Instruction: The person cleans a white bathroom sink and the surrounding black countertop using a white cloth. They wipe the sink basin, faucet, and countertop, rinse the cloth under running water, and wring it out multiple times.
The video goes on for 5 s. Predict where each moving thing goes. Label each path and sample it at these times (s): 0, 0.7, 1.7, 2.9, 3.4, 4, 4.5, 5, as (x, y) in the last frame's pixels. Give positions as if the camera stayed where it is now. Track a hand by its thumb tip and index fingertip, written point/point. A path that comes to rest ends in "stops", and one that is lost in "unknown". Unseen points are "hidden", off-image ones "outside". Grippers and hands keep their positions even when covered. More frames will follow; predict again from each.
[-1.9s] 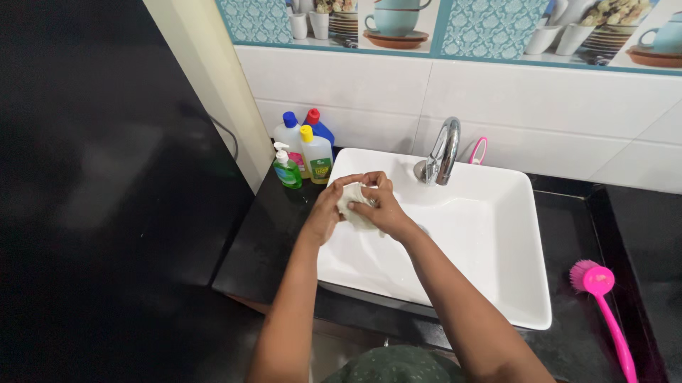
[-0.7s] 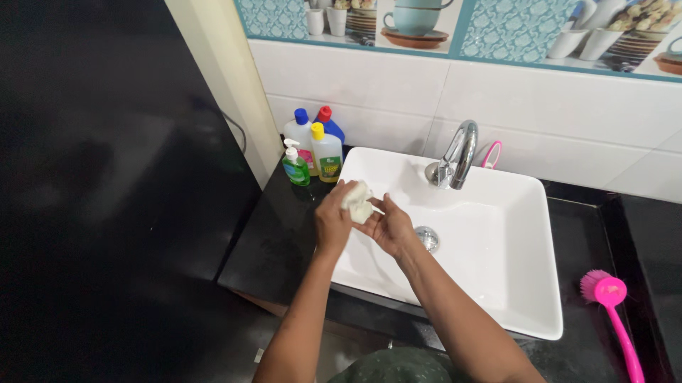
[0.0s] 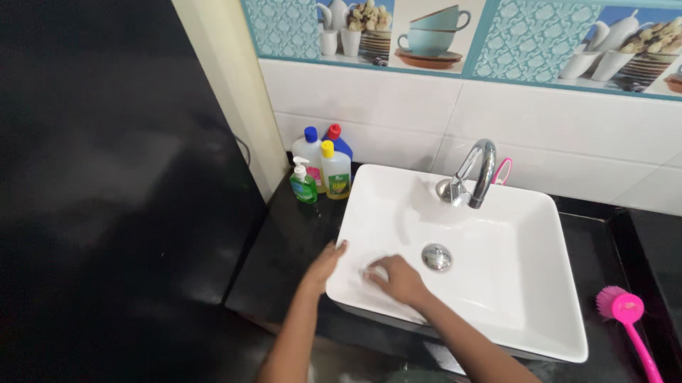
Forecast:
white cloth: hidden hidden hidden (454, 338) (373, 328) (478, 354) (572, 379) outside
left hand: (341, 241)/(328, 234) (342, 207)/(357, 216) (356, 242)/(360, 240) (480, 310)/(435, 332) (377, 321)/(362, 325) (484, 365)/(473, 344) outside outside
right hand: (368, 274)/(372, 266) (377, 283)/(383, 270) (396, 274)/(391, 258) (556, 298)/(572, 263) (573, 314)/(580, 275) (580, 317)/(593, 286) (584, 306)/(587, 285) (657, 359)/(634, 348)

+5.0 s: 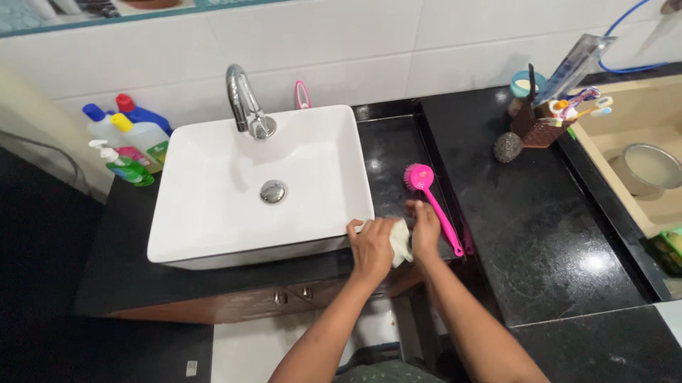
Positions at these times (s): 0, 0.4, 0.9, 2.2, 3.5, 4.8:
white cloth: (399, 240) (377, 202) (356, 134) hidden (305, 201) (210, 247)
left hand: (385, 233)/(396, 223) (335, 193)/(335, 181) (259, 214)/(246, 204) (251, 222)/(249, 216) (313, 212)/(300, 187) (218, 242)/(206, 251)
right hand: (418, 204)/(409, 202) (378, 214)/(375, 198) (356, 134)/(348, 146) (348, 117)/(350, 123) (316, 196)/(314, 182) (341, 194)/(335, 186)

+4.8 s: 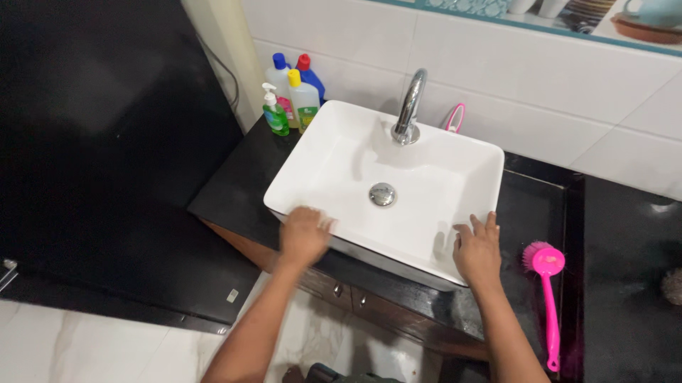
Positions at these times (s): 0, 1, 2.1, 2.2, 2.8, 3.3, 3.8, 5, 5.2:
white cloth: (324, 223) (251, 206) (298, 158) (277, 164) (253, 146) (212, 196) (236, 217) (299, 248) (396, 292)
left hand: (333, 223)/(319, 225) (250, 215)/(248, 201) (300, 179)/(304, 159) (288, 181)/(285, 161) (267, 160)/(259, 140) (231, 204)/(218, 185) (245, 232)/(243, 209) (315, 273)/(310, 244) (389, 312)/(404, 294)
right hand: (459, 238)/(457, 227) (309, 231)/(309, 203) (299, 196)/(327, 183) (298, 195)/(327, 183) (298, 199)/(326, 183) (305, 193)/(329, 188) (304, 209)/(328, 191) (401, 220)/(399, 215) (474, 263)/(470, 257)

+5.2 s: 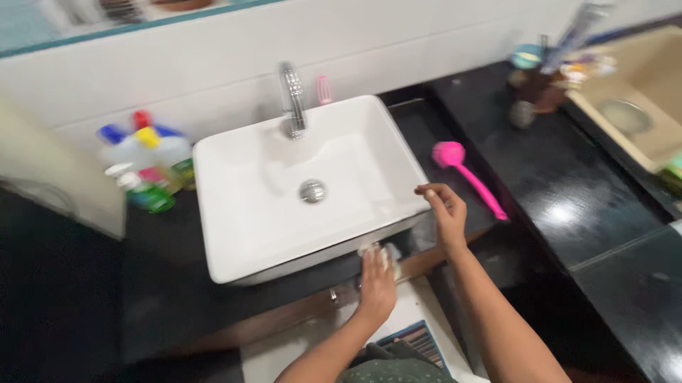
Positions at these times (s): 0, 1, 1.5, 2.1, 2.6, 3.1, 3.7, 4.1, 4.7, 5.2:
white cloth: (380, 259) (439, 192) (391, 128) (410, 107) (367, 103) (415, 99) (425, 113) (392, 133) (450, 201) (458, 198)
long-handled pink scrub brush: (470, 178) (470, 178) (470, 178) (470, 178) (470, 178) (470, 178) (470, 178) (470, 178) (470, 178) (422, 146)
left hand: (387, 278)/(386, 255) (426, 159)/(412, 135) (403, 129)/(385, 117) (398, 140)/(381, 116) (394, 128)/(381, 114) (396, 137)/(379, 112) (396, 135)/(379, 111) (396, 119)/(381, 106) (464, 153)/(461, 148) (426, 148)/(424, 150)
right hand: (428, 194)/(421, 192) (431, 218)/(427, 194) (376, 150)/(370, 130) (415, 91)/(410, 97) (399, 92)/(374, 100) (426, 86)/(417, 91) (396, 114)/(421, 106) (372, 150)/(370, 130) (439, 226)/(432, 204) (449, 230)/(447, 201)

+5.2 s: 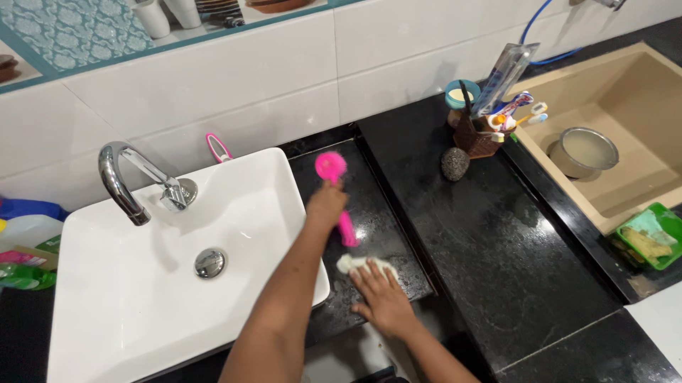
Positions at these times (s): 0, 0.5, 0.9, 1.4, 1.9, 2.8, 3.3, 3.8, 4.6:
white cloth: (365, 268) (346, 166) (349, 168) (397, 266) (352, 309) (209, 372) outside (214, 279) (206, 241)
long-handled pink scrub brush: (339, 198) (302, 172) (302, 173) (313, 197) (306, 167) stops
chrome faucet handle: (177, 197) (177, 197) (177, 197) (177, 197) (177, 197) (177, 197) (177, 197) (154, 203) (129, 197)
left hand: (339, 203)/(339, 204) (315, 175)/(307, 167) (312, 175)/(305, 165) (314, 189)/(317, 173) (356, 232)/(351, 230) (67, 321)/(83, 305) (13, 310)/(30, 294) (162, 224)/(150, 203) (201, 230)/(198, 229)
right hand: (352, 309)/(353, 272) (334, 188)/(337, 168) (333, 193)/(344, 169) (380, 298)/(391, 266) (346, 347)/(334, 313) outside/(189, 371) outside (211, 257)/(207, 254) (208, 241)/(209, 222)

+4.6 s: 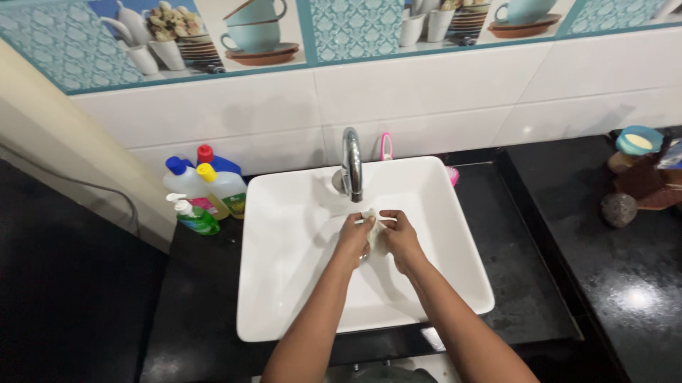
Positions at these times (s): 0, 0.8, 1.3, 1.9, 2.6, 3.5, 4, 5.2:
white cloth: (373, 229) (352, 188) (339, 162) (330, 161) hidden hidden hidden (260, 237)
left hand: (369, 217)/(362, 215) (348, 161)/(359, 156) (355, 209)/(339, 167) (349, 211)/(341, 165) (291, 162)/(278, 169) (336, 153)/(333, 160) (353, 154)/(352, 163) (265, 241)/(261, 244)
right hand: (381, 229)/(381, 212) (359, 203)/(368, 188) (362, 197)/(361, 165) (349, 193)/(357, 168) (348, 192)/(357, 174) (346, 191)/(354, 178) (347, 192)/(354, 184) (344, 218)/(356, 209)

